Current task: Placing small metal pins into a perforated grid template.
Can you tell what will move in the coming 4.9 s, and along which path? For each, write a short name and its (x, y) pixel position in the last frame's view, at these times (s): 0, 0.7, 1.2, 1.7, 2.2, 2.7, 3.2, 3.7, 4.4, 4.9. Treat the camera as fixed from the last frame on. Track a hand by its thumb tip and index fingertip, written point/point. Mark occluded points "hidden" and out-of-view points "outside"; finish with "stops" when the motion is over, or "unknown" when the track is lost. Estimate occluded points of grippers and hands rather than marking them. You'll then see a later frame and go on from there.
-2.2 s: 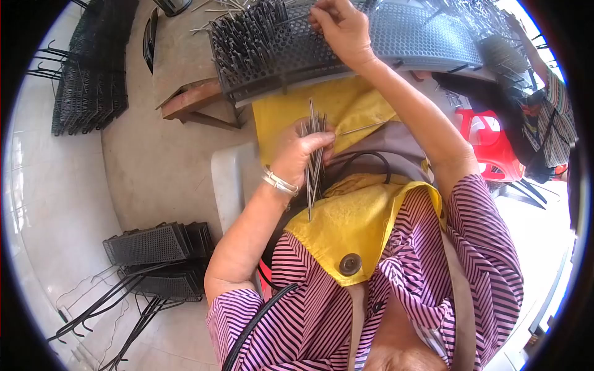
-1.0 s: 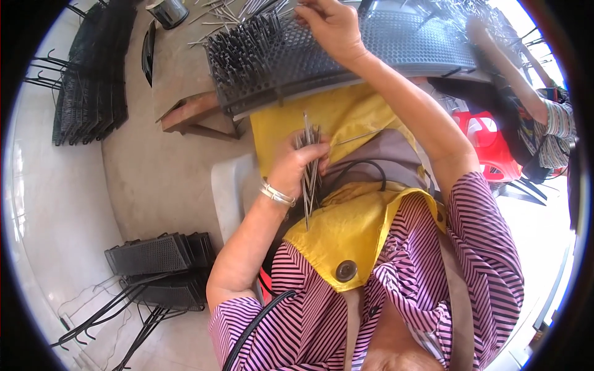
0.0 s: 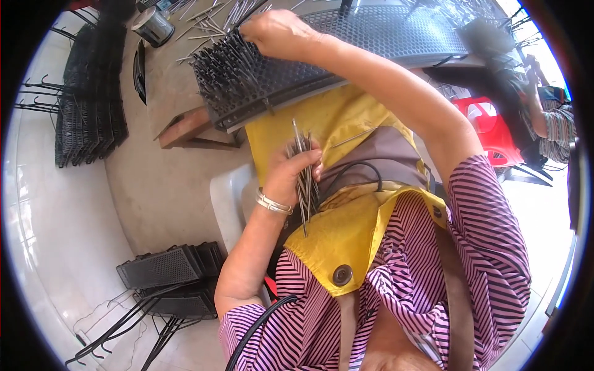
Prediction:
small pinch of metal pins: hidden hidden (316, 126) (273, 18) (259, 22) (232, 34) hidden hidden hidden hidden
small pinch of metal pins: hidden hidden hidden hidden hidden hidden hidden hidden (316, 89) (276, 28)
left hand: (318, 151)/(315, 149) (319, 159)/(316, 144) (320, 164)/(320, 148) (317, 161)/(317, 148) (317, 160)/(317, 149) (317, 159)/(318, 148) (317, 159)/(318, 149) (316, 158)/(315, 150) (311, 155)/(310, 151) (301, 151)/(297, 144)
right hand: (254, 40)/(249, 36) (299, 147)/(301, 134) (317, 105)/(318, 105) (287, 14)/(291, 15) (270, 11)/(277, 12) (244, 36)/(243, 34) (240, 49)/(246, 45) (297, 137)/(295, 127) (325, 59)/(325, 67) (285, 3)/(291, 10)

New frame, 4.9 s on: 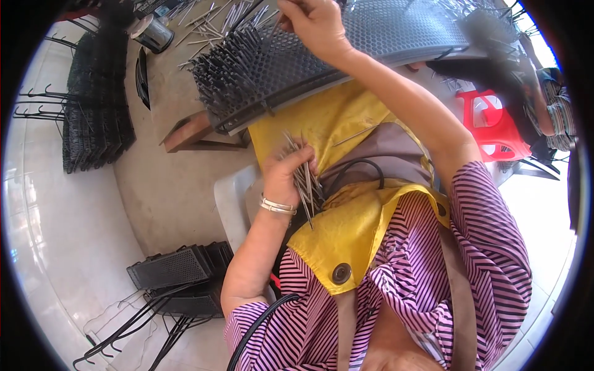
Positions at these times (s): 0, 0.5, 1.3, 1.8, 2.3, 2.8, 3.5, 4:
small pinch of metal pins: (275, 28) (262, 23) hidden hidden hidden hidden hidden hidden
left hand: (306, 149)/(302, 143) (314, 152)/(307, 141) (315, 153)/(310, 143) (319, 154)/(314, 142) (321, 157)/(319, 142) (324, 155)/(323, 139) (325, 152)/(322, 143) (323, 151)/(319, 139)
right hand: (282, 2)/(288, 9) (271, 4)/(281, 9) (257, 59)/(265, 48) (293, 136)/(302, 130) (298, 131)/(301, 136) (305, 125)/(306, 132) (311, 108)/(309, 115) (323, 91)/(323, 99)

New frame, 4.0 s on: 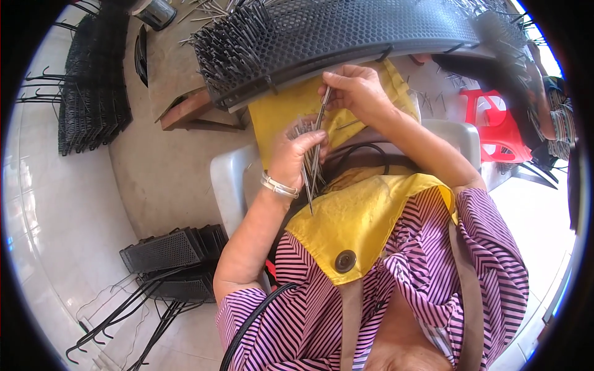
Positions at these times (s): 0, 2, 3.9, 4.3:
right hand: (327, 72)/(327, 81) (330, 83)/(326, 88) (326, 91)/(321, 98) (327, 89)/(323, 96)

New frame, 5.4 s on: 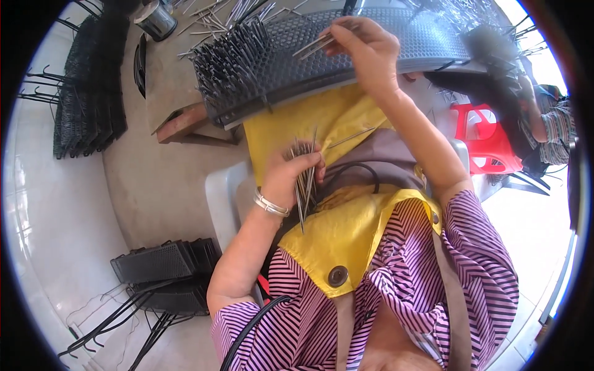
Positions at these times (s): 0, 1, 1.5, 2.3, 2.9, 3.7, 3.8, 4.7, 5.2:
large bundle of metal pins: (305, 176) (292, 178) (297, 184) (306, 133) (305, 133) (315, 137) (320, 140) (325, 132) (322, 128)
small pinch of metal pins: (316, 45) (282, 17) (259, 20) (256, 16) hidden hidden hidden hidden hidden
single metal pin: hidden (295, 142) (296, 149) (314, 95) (313, 92) (319, 88) (327, 72) hidden hidden
left hand: (317, 155)/(318, 148) (300, 157)/(301, 149) (306, 177)/(304, 157) (325, 126)/(321, 126) (327, 126)/(325, 125) (339, 131)/(335, 129) (343, 132)/(339, 132) (347, 130)/(342, 111) (342, 124)/(341, 115)
right hand: (339, 27)/(334, 24) (288, 5)/outside (267, 17)/(269, 12) (273, 13)/(274, 11) (302, 27)/(298, 12) (322, 77)/(317, 72) (336, 48)/(332, 43) (317, 44)/(324, 37) (344, 109)/(344, 107)

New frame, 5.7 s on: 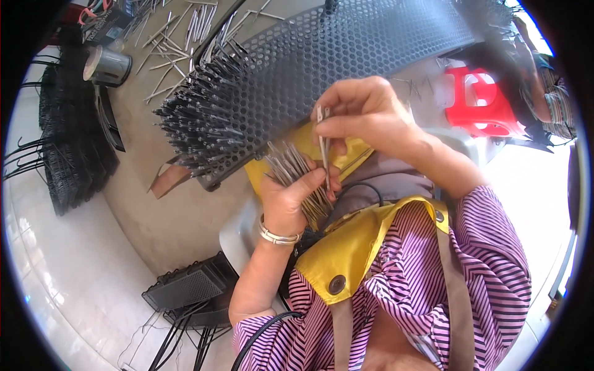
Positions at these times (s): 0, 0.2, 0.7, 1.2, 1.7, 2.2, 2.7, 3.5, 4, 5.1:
large bundle of metal pins: (300, 184) (305, 183) (311, 189) (312, 188) (314, 190) (311, 184) (304, 184) (295, 178) (295, 177) (307, 184)
small pinch of metal pins: (323, 139) (312, 49) (275, 19) (276, 25) (261, 36) hidden hidden hidden hidden hidden
small pinch of metal pins: hidden hidden hidden hidden hidden hidden hidden (320, 149) (322, 98) (267, 37)
left hand: (321, 171)/(314, 166) (324, 171)/(320, 167) (331, 180)/(327, 176) (331, 181)/(329, 176) (334, 182)/(330, 180) (330, 175)/(327, 170) (326, 174)/(323, 167) (315, 166)/(317, 152) (309, 161)/(314, 155) (321, 167)/(326, 162)
right hand: (325, 120)/(319, 111) (333, 13)/(327, 13) outside (293, 2)/outside (266, 17)/(259, 8) (263, 31)/(260, 27) (271, 44)/(277, 35) (315, 125)/(311, 126) (323, 58)/(321, 65) (281, 23)/(275, 17)

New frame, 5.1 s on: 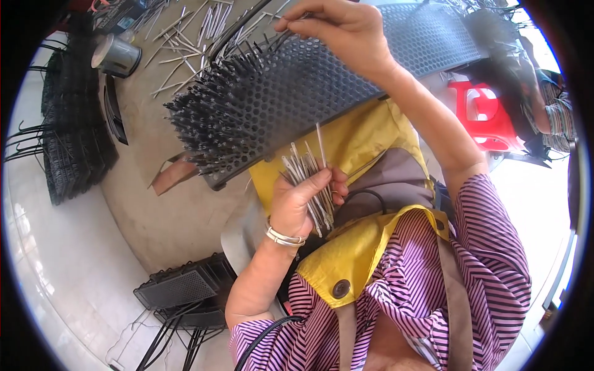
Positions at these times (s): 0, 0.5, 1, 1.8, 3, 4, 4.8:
small pinch of metal pins: (281, 37) (265, 45) hidden hidden hidden hidden hidden
small pinch of metal pins: hidden hidden hidden hidden (271, 40) (251, 30) (245, 37)
right hand: (296, 24)/(290, 18) (265, 29)/(274, 27) (254, 32)/(253, 29) (307, 133)/(320, 123) (278, 14)/(291, 23) (254, 28)/(285, 26) (258, 41)/(266, 26)

